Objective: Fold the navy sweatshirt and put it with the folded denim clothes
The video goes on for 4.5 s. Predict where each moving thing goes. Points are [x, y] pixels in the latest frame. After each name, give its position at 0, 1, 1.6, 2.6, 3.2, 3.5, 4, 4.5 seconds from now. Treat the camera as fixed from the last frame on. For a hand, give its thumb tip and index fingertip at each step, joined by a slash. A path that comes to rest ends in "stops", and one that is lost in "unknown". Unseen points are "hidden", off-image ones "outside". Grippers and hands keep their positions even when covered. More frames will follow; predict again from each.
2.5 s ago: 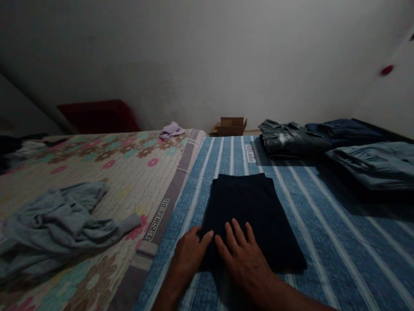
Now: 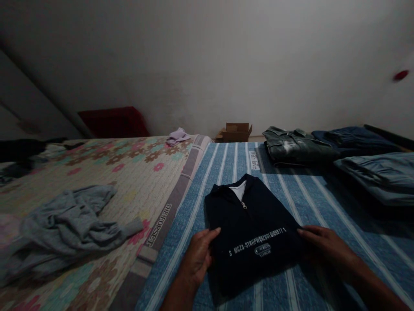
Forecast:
navy quarter-zip sweatshirt: [252, 228] [246, 222] [243, 237] [240, 231] stops
left hand: [224, 229]/[223, 231] [223, 216]/[220, 207] [214, 218]/[208, 203] [217, 199]/[223, 196] [220, 189]/[227, 191] [220, 188]/[226, 191] [219, 190]/[224, 192] [220, 187]/[223, 188]
right hand: [293, 228]/[293, 233] [276, 212]/[278, 213] [278, 215]/[279, 207] [235, 198]/[234, 200] [236, 200]/[234, 205] [236, 201]/[234, 206] [235, 201]/[234, 207] [232, 203]/[233, 208]

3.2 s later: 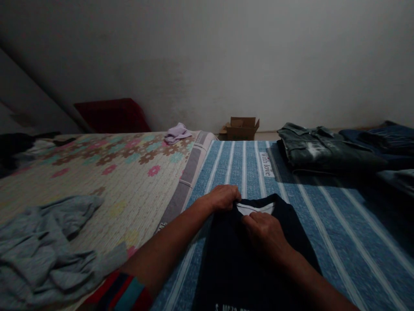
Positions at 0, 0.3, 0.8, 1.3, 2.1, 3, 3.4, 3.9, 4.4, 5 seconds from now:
navy quarter-zip sweatshirt: [256, 262] [257, 262] [256, 262] [256, 260] [255, 261] [255, 259] [256, 260] [259, 262] [262, 268] [262, 271]
left hand: [229, 203]/[237, 207] [229, 202]/[236, 206] [227, 204]/[233, 207] [228, 201]/[231, 202] [231, 206]/[240, 207] [233, 217]/[238, 219] [237, 221]/[241, 221] [234, 218]/[243, 216] [248, 250]/[252, 245] [250, 264]/[259, 251]
right hand: [250, 223]/[247, 229] [250, 224]/[248, 231] [250, 225]/[248, 233] [246, 227]/[247, 234] [242, 220]/[244, 222] [241, 220]/[239, 222] [242, 221]/[241, 226] [250, 225]/[245, 216] [291, 238]/[282, 241] [284, 237]/[278, 240]

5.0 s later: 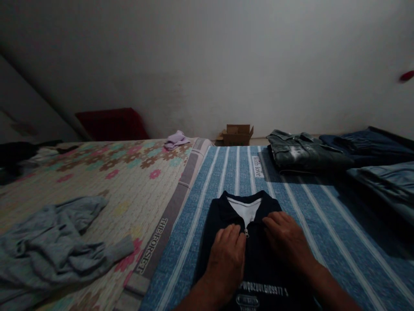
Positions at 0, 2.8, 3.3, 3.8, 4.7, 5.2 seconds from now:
navy quarter-zip sweatshirt: [250, 254] [245, 239] [246, 239] [247, 246] [246, 245] [254, 238]
right hand: [268, 226]/[264, 229] [279, 248]/[274, 238] [283, 256]/[274, 240] [288, 262]/[276, 249] [285, 263]/[277, 241] [301, 265]/[286, 234]

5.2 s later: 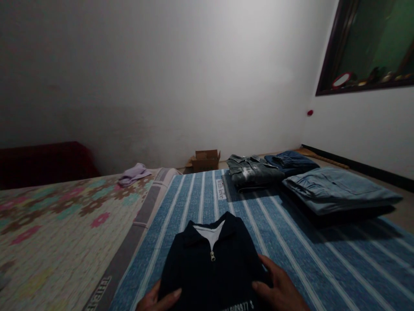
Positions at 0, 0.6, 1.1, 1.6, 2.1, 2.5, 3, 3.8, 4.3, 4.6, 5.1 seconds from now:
navy quarter-zip sweatshirt: [213, 271] [237, 232] [251, 151] [254, 160] [251, 161] [252, 163] [255, 166] stops
right hand: [253, 284]/[244, 256] [271, 227]/[261, 207] [270, 153]/[271, 149] [277, 162]/[274, 159] [250, 161]/[251, 159] [248, 167]/[249, 165] [243, 180]/[242, 180] [214, 282]/[210, 278] [218, 283]/[212, 283] [218, 285]/[213, 285] [218, 295]/[216, 283]

